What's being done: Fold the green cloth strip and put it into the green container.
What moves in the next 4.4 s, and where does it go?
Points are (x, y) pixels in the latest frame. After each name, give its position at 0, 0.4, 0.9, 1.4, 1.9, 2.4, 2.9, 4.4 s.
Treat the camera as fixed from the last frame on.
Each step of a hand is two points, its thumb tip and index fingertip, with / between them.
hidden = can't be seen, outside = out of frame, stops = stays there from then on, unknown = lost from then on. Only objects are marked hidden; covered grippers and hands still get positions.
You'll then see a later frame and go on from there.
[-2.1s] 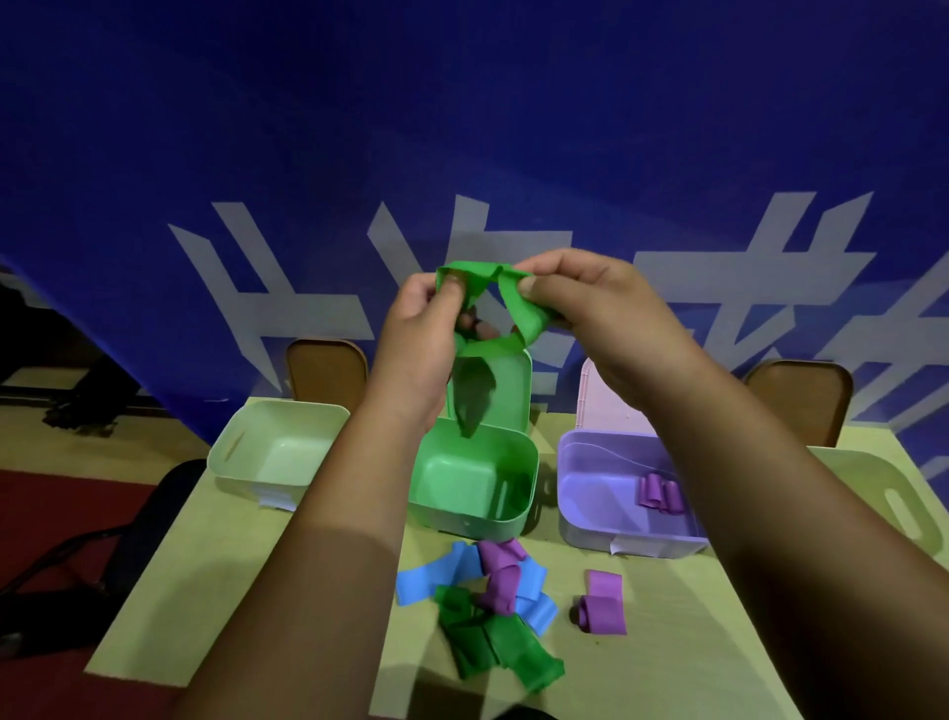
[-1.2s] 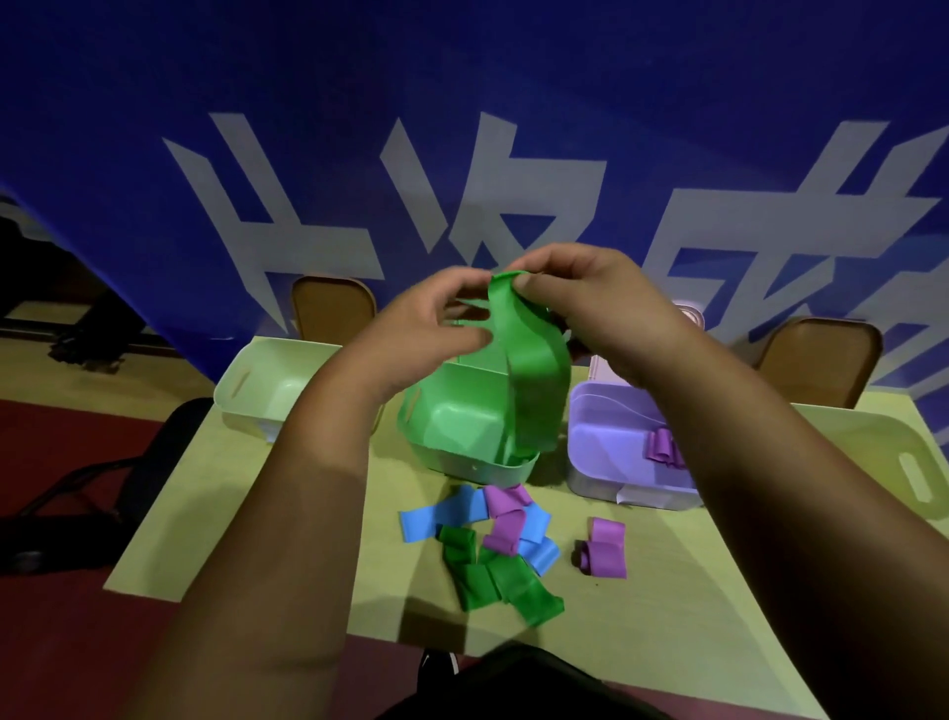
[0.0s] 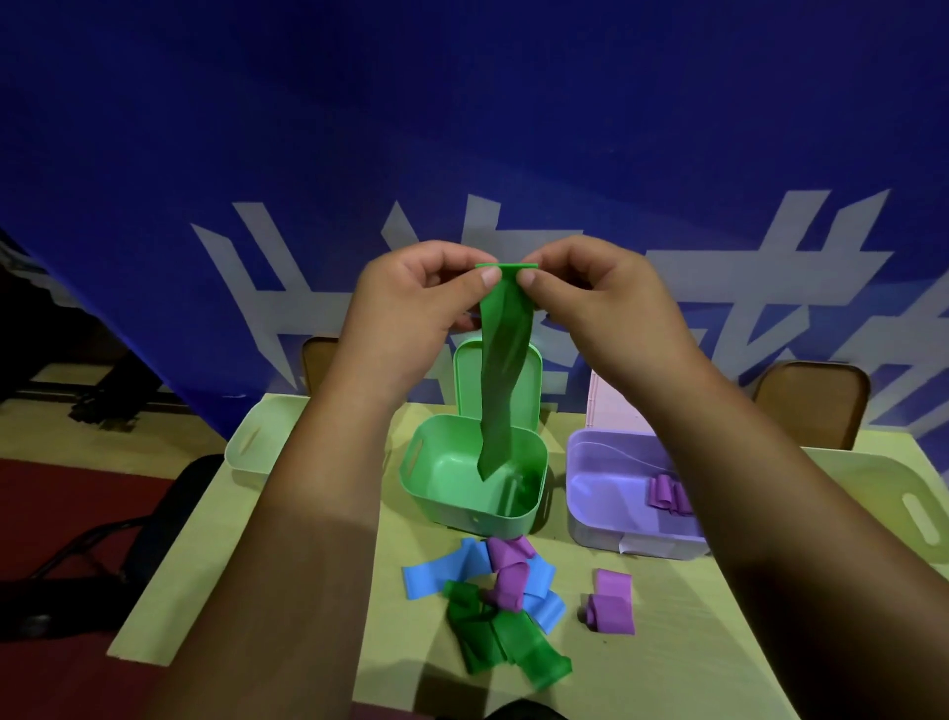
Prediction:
green cloth strip: (504, 356) (513, 352) (517, 374) (517, 371) (505, 380) (499, 369) (493, 374) (506, 343)
left hand: (485, 276)/(489, 267) (486, 269)/(490, 262) (491, 279)/(496, 273) (495, 297)/(497, 282) (489, 305)/(488, 285) (476, 305)/(473, 269) (478, 289)/(476, 281) (484, 289)/(479, 271)
right hand: (528, 274)/(521, 274) (530, 268)/(523, 272) (521, 285)/(522, 280) (522, 285)/(518, 286) (517, 300)/(507, 291) (503, 287)/(503, 273) (506, 293)/(501, 271) (510, 284)/(504, 281)

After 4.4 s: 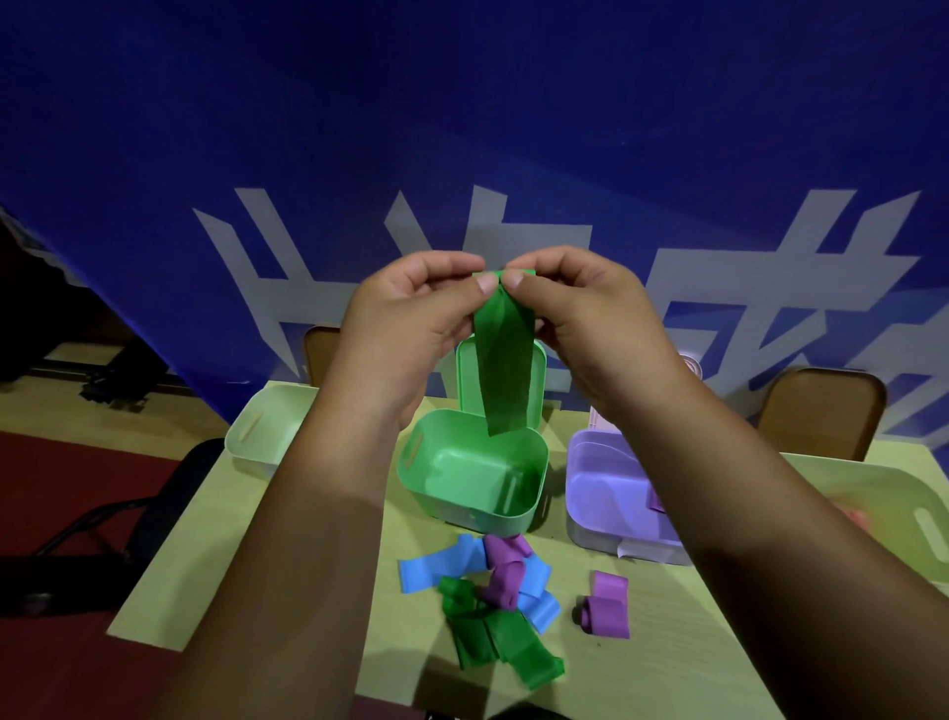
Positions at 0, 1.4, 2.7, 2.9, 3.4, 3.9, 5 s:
green cloth strip: (504, 344) (505, 345) (473, 351) (498, 348) (481, 351) (486, 345) (493, 339)
left hand: (483, 288)/(479, 268) (474, 295)/(466, 264) (464, 291)/(456, 261) (466, 302)/(458, 266) (460, 298)/(456, 269) (458, 300)/(453, 283) (462, 312)/(452, 275)
right hand: (510, 283)/(504, 279) (511, 278)/(499, 270) (497, 272)/(497, 272) (506, 287)/(504, 267) (498, 287)/(497, 262) (499, 302)/(496, 267) (505, 286)/(500, 281)

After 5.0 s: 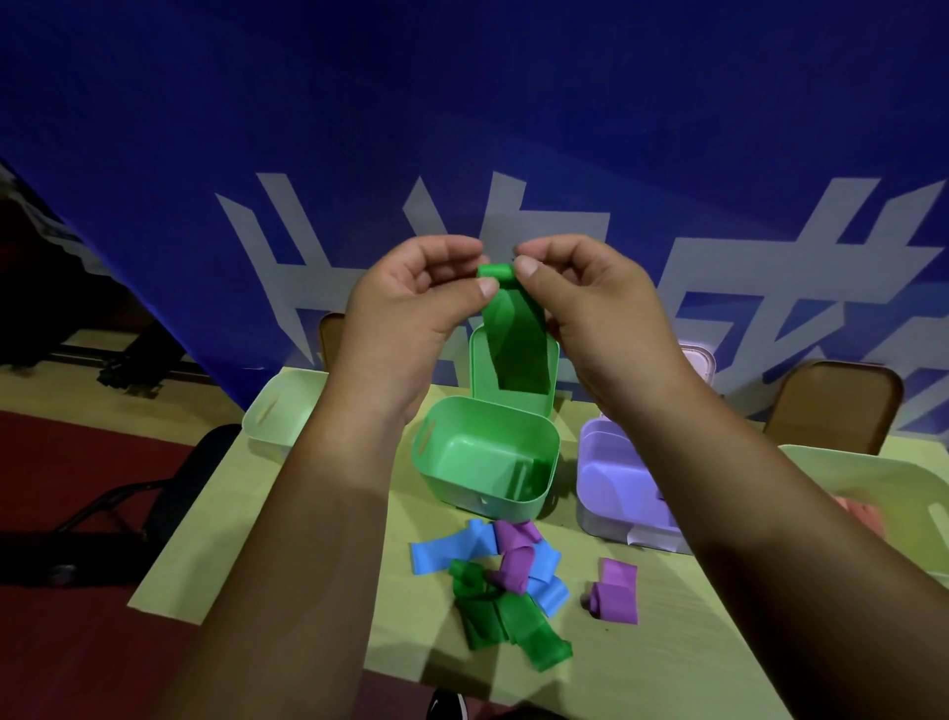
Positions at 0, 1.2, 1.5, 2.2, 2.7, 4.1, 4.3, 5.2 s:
green cloth strip: (515, 319) (518, 307) (520, 311) (522, 310) (514, 299) (510, 284) (513, 291) (515, 382)
left hand: (485, 292)/(475, 256) (491, 275)/(490, 268) (498, 295)/(494, 265) (494, 286)/(491, 274) (492, 302)/(491, 266) (507, 295)/(485, 272) (514, 306)/(501, 279) (518, 380)/(508, 365)
right hand: (528, 267)/(523, 262) (530, 280)/(528, 249) (529, 257)/(521, 268) (528, 295)/(528, 261) (530, 272)/(522, 268) (504, 312)/(521, 274) (505, 319)/(522, 278) (532, 406)/(536, 393)

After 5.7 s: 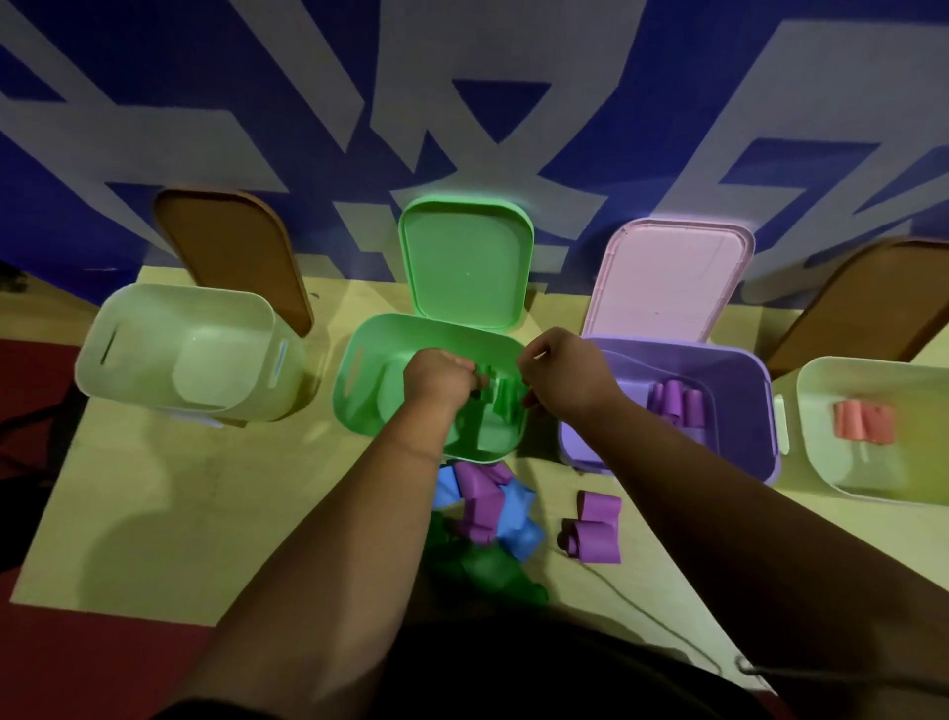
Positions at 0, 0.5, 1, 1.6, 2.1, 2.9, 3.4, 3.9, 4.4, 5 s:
green cloth strip: (442, 546) (442, 546) (442, 546) (442, 546) (442, 546) (457, 550) (432, 483) (505, 436) (572, 427) (695, 342)
left hand: (478, 374)/(474, 370) (477, 385)/(476, 386) (472, 379)/(461, 385) (455, 382)/(475, 407) (436, 514)/(441, 535) (441, 549)/(451, 534) (422, 485)/(419, 458) (512, 480)/(493, 419) (606, 388)/(637, 397) (619, 412)/(626, 350)
right hand: (536, 356)/(530, 371) (527, 353)/(525, 358) (535, 354)/(531, 366) (513, 443)/(509, 458) (488, 549)/(486, 555) (461, 581)/(483, 558) (462, 502)/(468, 515) (540, 432)/(534, 445) (754, 379)/(719, 379) (926, 379)/(875, 374)

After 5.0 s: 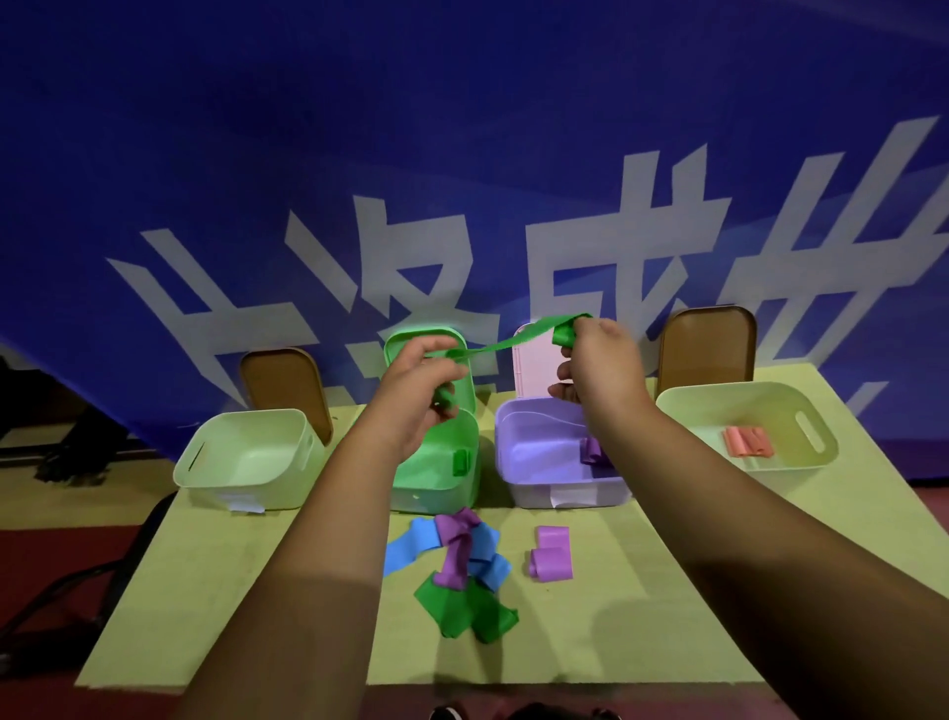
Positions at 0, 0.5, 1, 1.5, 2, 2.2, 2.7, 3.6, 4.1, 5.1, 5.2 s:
green cloth strip: (500, 344) (486, 359) (520, 369) (508, 370) (530, 380) (528, 373) (523, 356) (535, 362) (514, 329) (511, 391) (518, 401)
left hand: (460, 373)/(461, 348) (467, 337)/(494, 329) (491, 332)/(491, 316) (507, 324)/(518, 312) (514, 295)/(524, 299) (514, 283)/(521, 300) (501, 292)/(516, 290) (517, 319)/(529, 302) (507, 296)/(512, 291) (506, 343)/(519, 320) (515, 349)/(529, 327)
right hand: (583, 333)/(564, 336) (508, 347)/(512, 295) (520, 324)/(522, 318) (541, 304)/(535, 307) (540, 291)/(533, 292) (539, 278)/(536, 297) (537, 272)/(528, 274) (528, 280)/(518, 272) (525, 271)/(513, 263) (511, 308)/(499, 304) (519, 314)/(506, 310)

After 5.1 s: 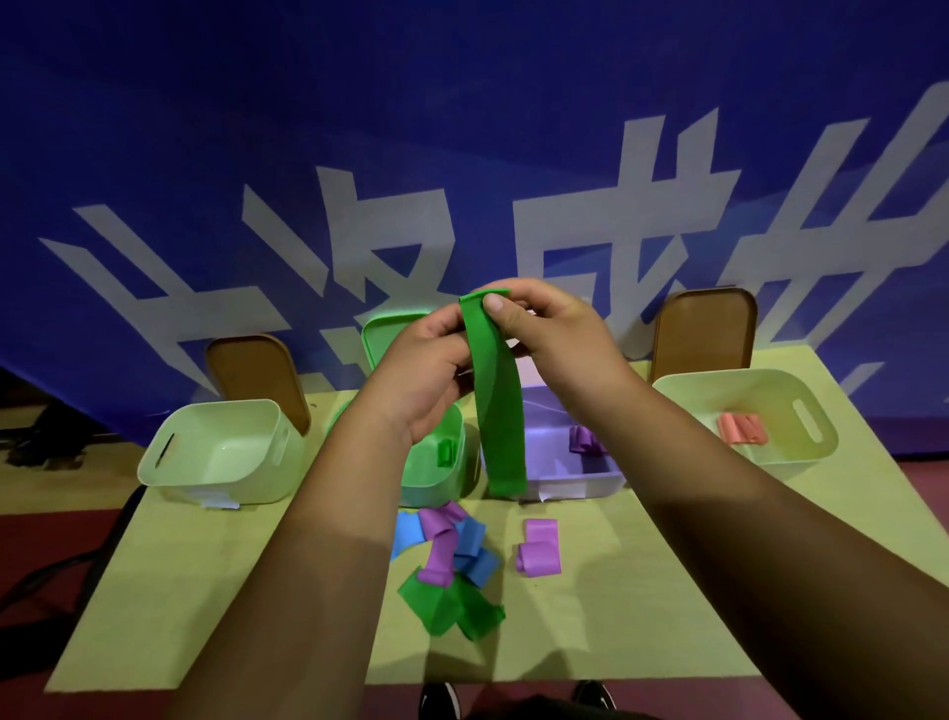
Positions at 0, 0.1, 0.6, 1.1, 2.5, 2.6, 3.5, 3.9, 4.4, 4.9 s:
green cloth strip: (497, 393) (505, 405) (539, 376) (544, 394) (516, 342) (516, 343) (499, 378) (486, 363) (477, 362) (467, 367)
left hand: (491, 341)/(506, 315) (501, 348)/(517, 323) (539, 349)/(555, 320) (541, 344)/(554, 324) (512, 320)/(516, 293) (506, 322)/(512, 293) (491, 345)/(502, 328) (484, 334)/(495, 323) (474, 340)/(476, 324) (469, 341)/(476, 316)
right hand: (497, 303)/(483, 299) (505, 310)/(491, 306) (537, 312)/(525, 305) (553, 311)/(537, 308) (517, 272)/(505, 267) (512, 269)/(500, 263) (497, 294)/(484, 290) (497, 286)/(485, 282) (480, 288)/(468, 284) (474, 294)/(459, 291)

